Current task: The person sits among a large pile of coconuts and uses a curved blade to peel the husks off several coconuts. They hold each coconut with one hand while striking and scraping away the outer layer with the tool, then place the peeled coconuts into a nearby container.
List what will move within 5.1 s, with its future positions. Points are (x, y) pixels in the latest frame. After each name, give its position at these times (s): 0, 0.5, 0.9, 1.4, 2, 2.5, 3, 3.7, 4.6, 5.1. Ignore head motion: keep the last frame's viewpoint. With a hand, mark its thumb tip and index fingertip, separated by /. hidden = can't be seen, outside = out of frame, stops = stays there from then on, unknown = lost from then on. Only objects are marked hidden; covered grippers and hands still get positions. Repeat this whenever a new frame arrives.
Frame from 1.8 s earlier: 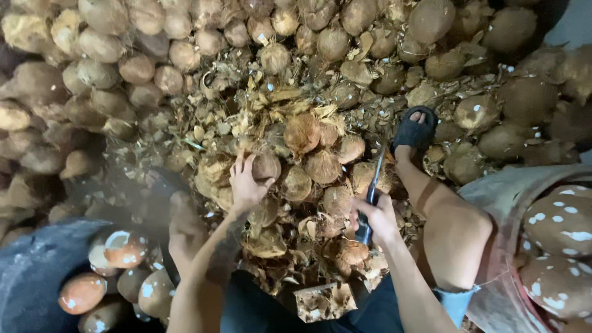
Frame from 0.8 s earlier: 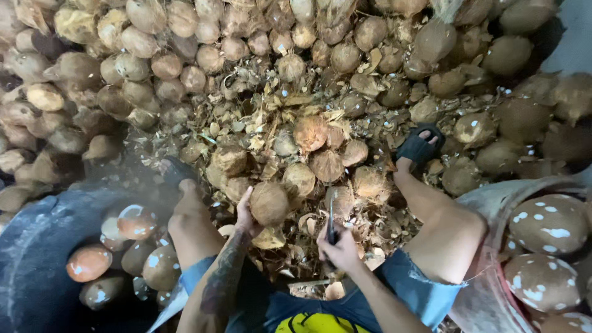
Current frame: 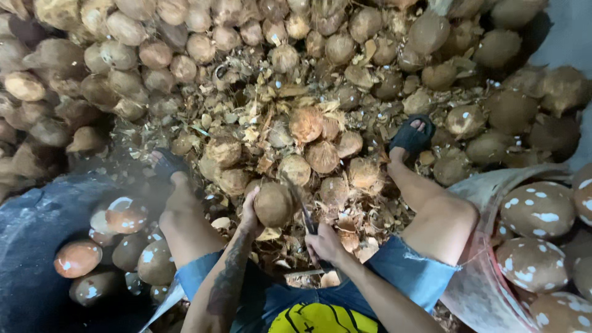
brown hairy coconut: (274, 204) (268, 201) (266, 196) (266, 194) (289, 213) (290, 231) (297, 211) (283, 202) (275, 196) (278, 189)
curved blade with black handle: (305, 217) (305, 224) (352, 144) (347, 149) (345, 146) (345, 146) (345, 146) (345, 146) (345, 146) (345, 191)
tuft of brown husk fiber: hidden hidden hidden hidden hidden hidden (351, 156) (281, 89) hidden hidden
left hand: (259, 187)/(272, 189) (248, 187)/(264, 186) (245, 186)/(263, 185) (244, 183)/(263, 181) (277, 198)/(289, 191) (305, 233)/(311, 208) (283, 205)/(299, 192) (264, 194)/(280, 192) (253, 191)/(271, 186) (256, 182)/(275, 172)
right hand: (303, 250)/(308, 262) (300, 251)/(306, 265) (338, 169)/(344, 172) (338, 172)/(355, 162) (310, 172)/(304, 194) (318, 163)/(314, 194) (425, 122)/(407, 137) (291, 87)/(300, 85) (336, 180)/(347, 161) (321, 189)/(328, 189)

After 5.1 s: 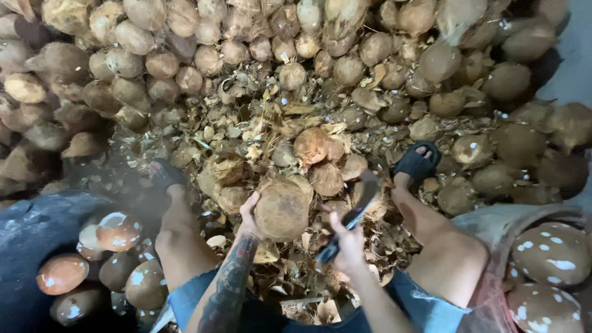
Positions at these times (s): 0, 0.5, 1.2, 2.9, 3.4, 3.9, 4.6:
brown hairy coconut: (281, 211) (287, 227) (269, 222) (273, 226) (273, 221) (273, 222) (274, 230)
curved blade with black handle: (352, 218) (333, 226) (307, 252) (306, 266) (307, 254) (331, 270) (305, 262)
left hand: (260, 203)/(279, 193) (269, 208)/(291, 214) (251, 215)/(267, 209) (253, 217)/(270, 211) (254, 216)/(271, 209) (253, 214)/(272, 208) (260, 216)/(274, 212)
right hand: (327, 214)/(334, 214) (310, 241)/(322, 247) (312, 282)/(320, 283) (310, 289)/(314, 296) (319, 274)/(322, 281) (314, 290)/(324, 306) (308, 291)/(318, 294)

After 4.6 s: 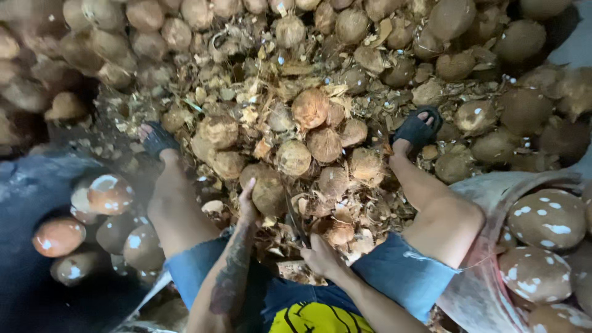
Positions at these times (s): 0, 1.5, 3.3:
curved blade with black handle: (297, 225) (305, 204) (302, 217)
left hand: (253, 178)/(268, 175) (240, 175)/(263, 170) (243, 170)/(264, 171)
right hand: (299, 252)/(309, 255) (304, 237)/(302, 232) (302, 245)/(309, 247)

